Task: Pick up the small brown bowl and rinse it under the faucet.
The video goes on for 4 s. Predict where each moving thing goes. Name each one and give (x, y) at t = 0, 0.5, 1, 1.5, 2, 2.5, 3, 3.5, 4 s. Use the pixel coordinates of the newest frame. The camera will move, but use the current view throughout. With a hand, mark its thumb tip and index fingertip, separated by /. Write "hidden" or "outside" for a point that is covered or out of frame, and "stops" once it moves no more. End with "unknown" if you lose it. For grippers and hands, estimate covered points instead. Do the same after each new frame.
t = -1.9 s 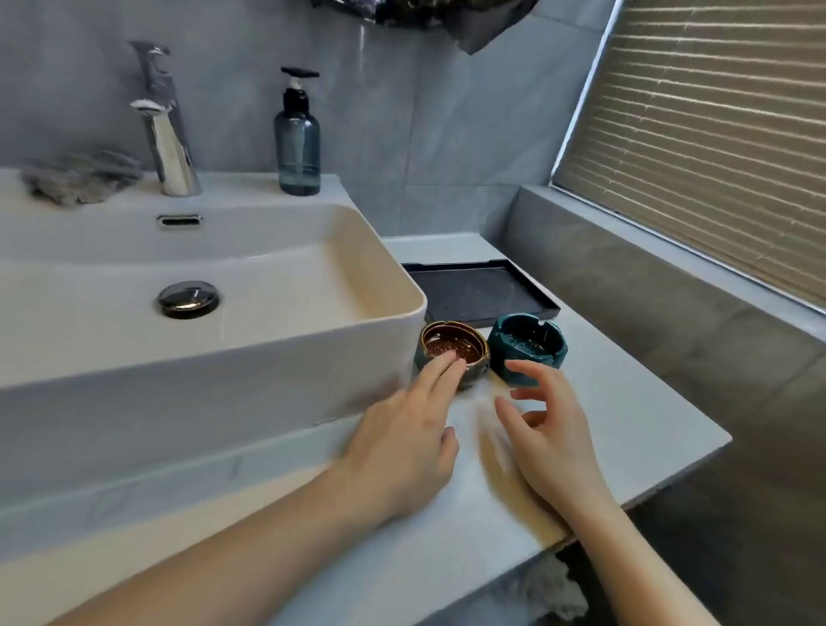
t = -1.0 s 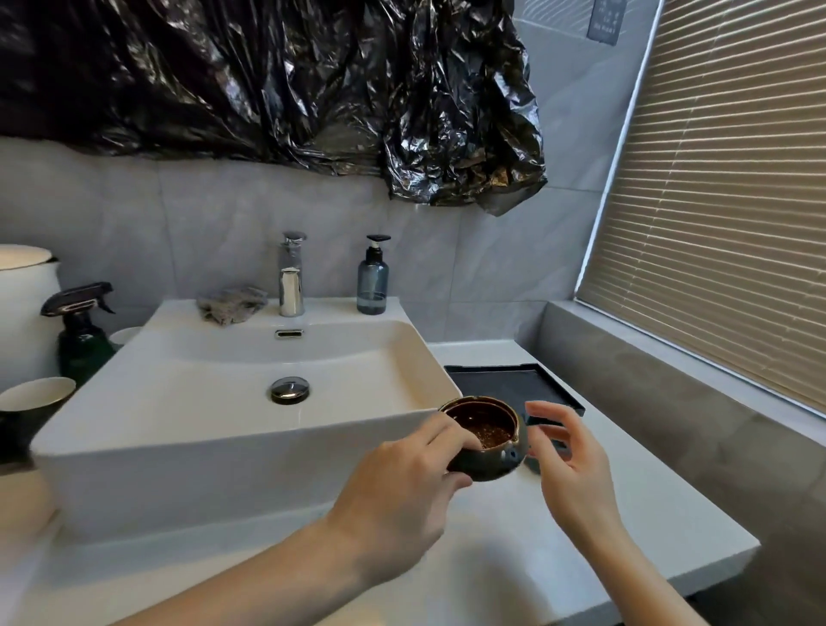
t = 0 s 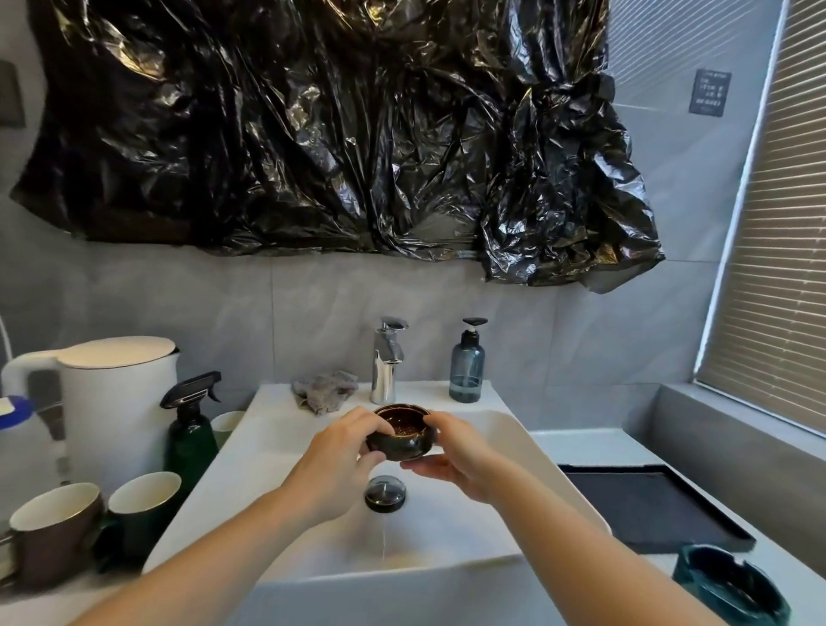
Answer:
left hand: (380, 453)/(394, 436) (372, 393)/(375, 368) (408, 328)/(405, 319) (403, 317)/(392, 325) (391, 316)/(392, 321) (402, 317)/(394, 318) (356, 400)/(367, 416) (361, 408)/(373, 432) (358, 412)/(372, 437)
right hand: (426, 420)/(411, 423) (434, 425)/(421, 424) (438, 420)/(427, 422) (432, 414)/(420, 414) (426, 412)/(417, 411) (421, 412)/(410, 414) (418, 409)/(401, 410) (416, 410)/(400, 418) (420, 419)/(404, 422)

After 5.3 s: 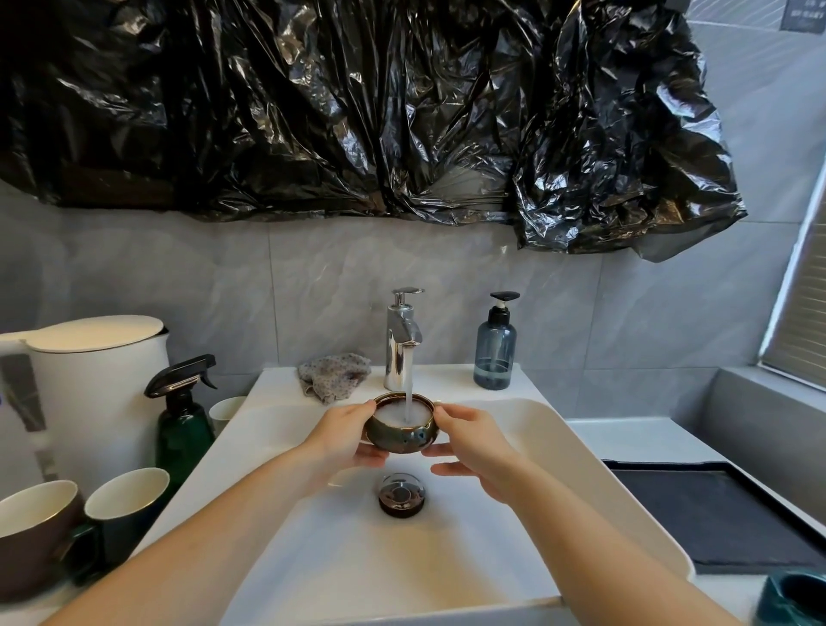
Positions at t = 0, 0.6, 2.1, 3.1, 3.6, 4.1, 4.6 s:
left hand: (373, 402)/(390, 418) (370, 405)/(385, 419) (376, 395)/(394, 393) (374, 394)/(390, 377) (379, 396)/(393, 379) (381, 398)/(394, 383) (375, 405)/(384, 388)
right hand: (438, 408)/(429, 404) (441, 411)/(429, 411) (459, 409)/(446, 398) (445, 408)/(438, 384) (447, 410)/(437, 388) (451, 410)/(438, 394) (453, 407)/(442, 400)

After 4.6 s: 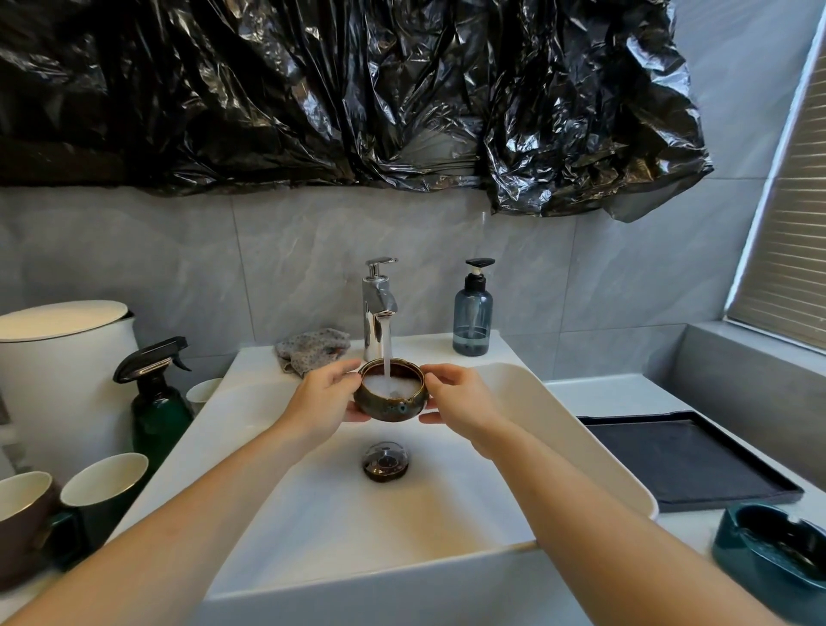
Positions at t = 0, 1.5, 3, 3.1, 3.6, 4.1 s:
left hand: (354, 378)/(363, 361) (354, 376)/(373, 384) (359, 388)/(375, 353) stops
right hand: (432, 374)/(421, 368) (427, 379)/(417, 381) (429, 395)/(425, 365) (429, 397)/(426, 367) (431, 402)/(426, 378) (435, 386)/(421, 378)

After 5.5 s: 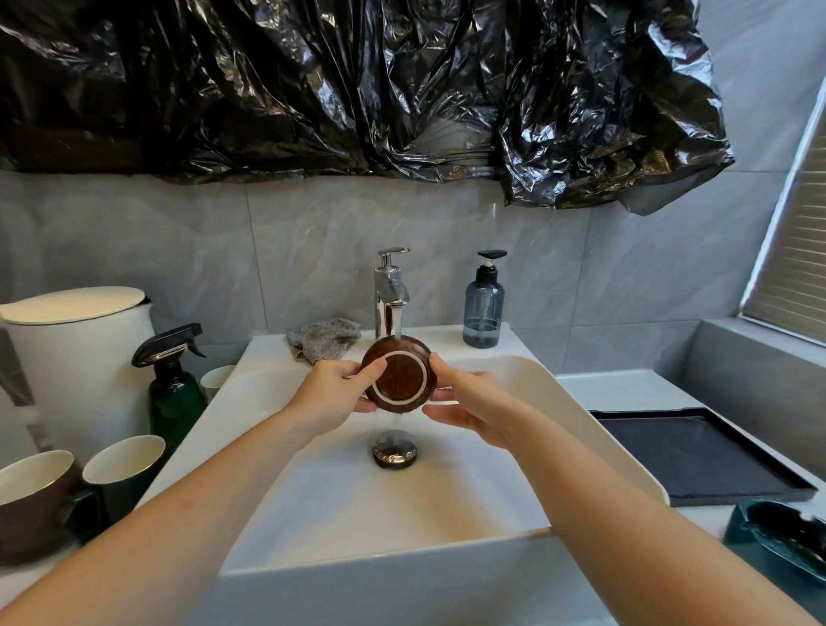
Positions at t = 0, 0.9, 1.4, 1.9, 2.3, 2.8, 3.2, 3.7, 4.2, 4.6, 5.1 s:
small brown ceramic bowl: (399, 374) (389, 381) (381, 373) (404, 362) (398, 365) (397, 369) (409, 374) (400, 372) (392, 367) (391, 362) (386, 364)
left hand: (382, 359)/(384, 378) (371, 357)/(370, 390) (358, 359)/(362, 378) (376, 340)/(381, 372) (374, 361)/(380, 350) (372, 359)/(380, 349) (378, 363)/(401, 365) (410, 381)/(397, 356) (413, 378)/(389, 357) (413, 387)/(381, 347) (399, 411)/(377, 344)
right hand: (427, 355)/(422, 384) (417, 357)/(420, 396) (385, 375)/(410, 347) (399, 362)/(414, 351) (419, 340)/(396, 377) (429, 347)/(398, 378) (438, 353)/(409, 385) (429, 360)/(400, 380) (435, 353)/(402, 377) (431, 359)/(401, 358) (422, 364)/(408, 345)

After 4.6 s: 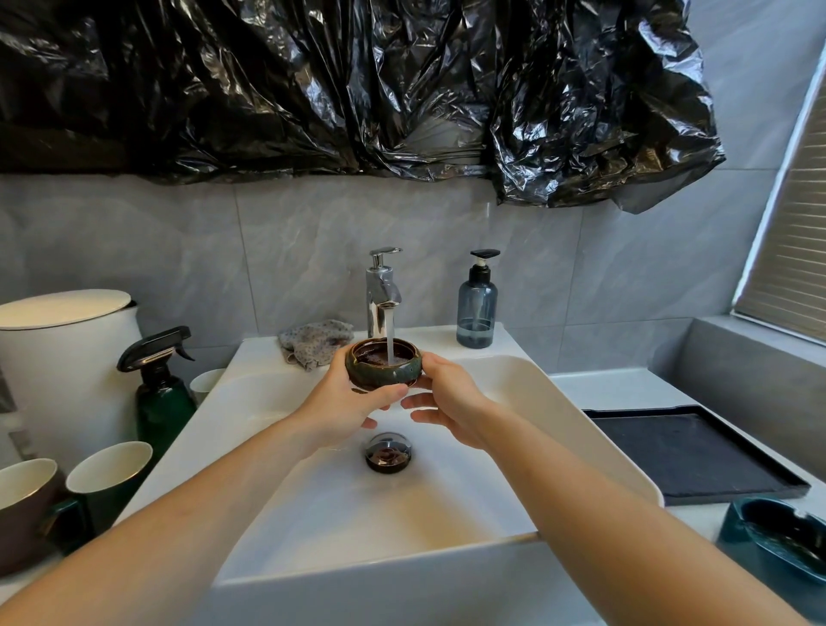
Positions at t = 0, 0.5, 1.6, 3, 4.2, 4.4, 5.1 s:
small brown ceramic bowl: (383, 364) (378, 366) (380, 377) (384, 369) (382, 380) stops
left hand: (405, 389)/(373, 348) (391, 413)/(369, 345) (355, 365)/(374, 372) (363, 350)/(373, 329) (361, 376)/(371, 375) (360, 370)/(372, 371) (360, 368)/(378, 357)
right hand: (424, 360)/(393, 359) (414, 365)/(401, 347) (416, 363)/(400, 367) (418, 361)/(410, 346) (405, 370)/(404, 353) (410, 364)/(408, 353) (416, 365)/(402, 358)

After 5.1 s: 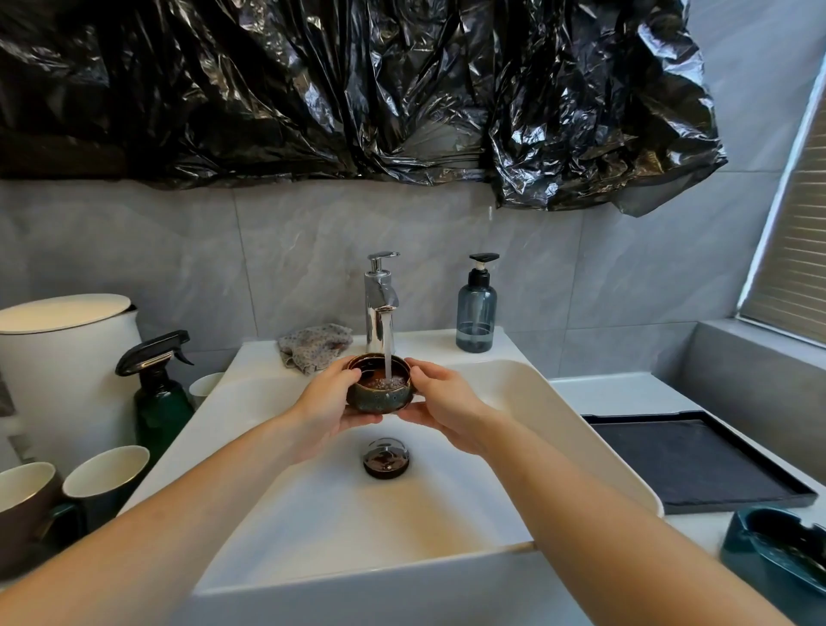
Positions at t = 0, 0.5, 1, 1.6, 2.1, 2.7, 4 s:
left hand: (357, 373)/(376, 362) (347, 388)/(361, 397) (353, 376)/(365, 383) (346, 374)/(360, 384) (351, 385)/(359, 395) (352, 396)/(375, 388) (371, 367)/(373, 338)
right hand: (413, 369)/(400, 363) (396, 376)/(392, 367) (404, 379)/(388, 367) (365, 383)/(363, 371) (400, 380)/(385, 366) (406, 371)/(392, 365) (414, 384)/(405, 357)

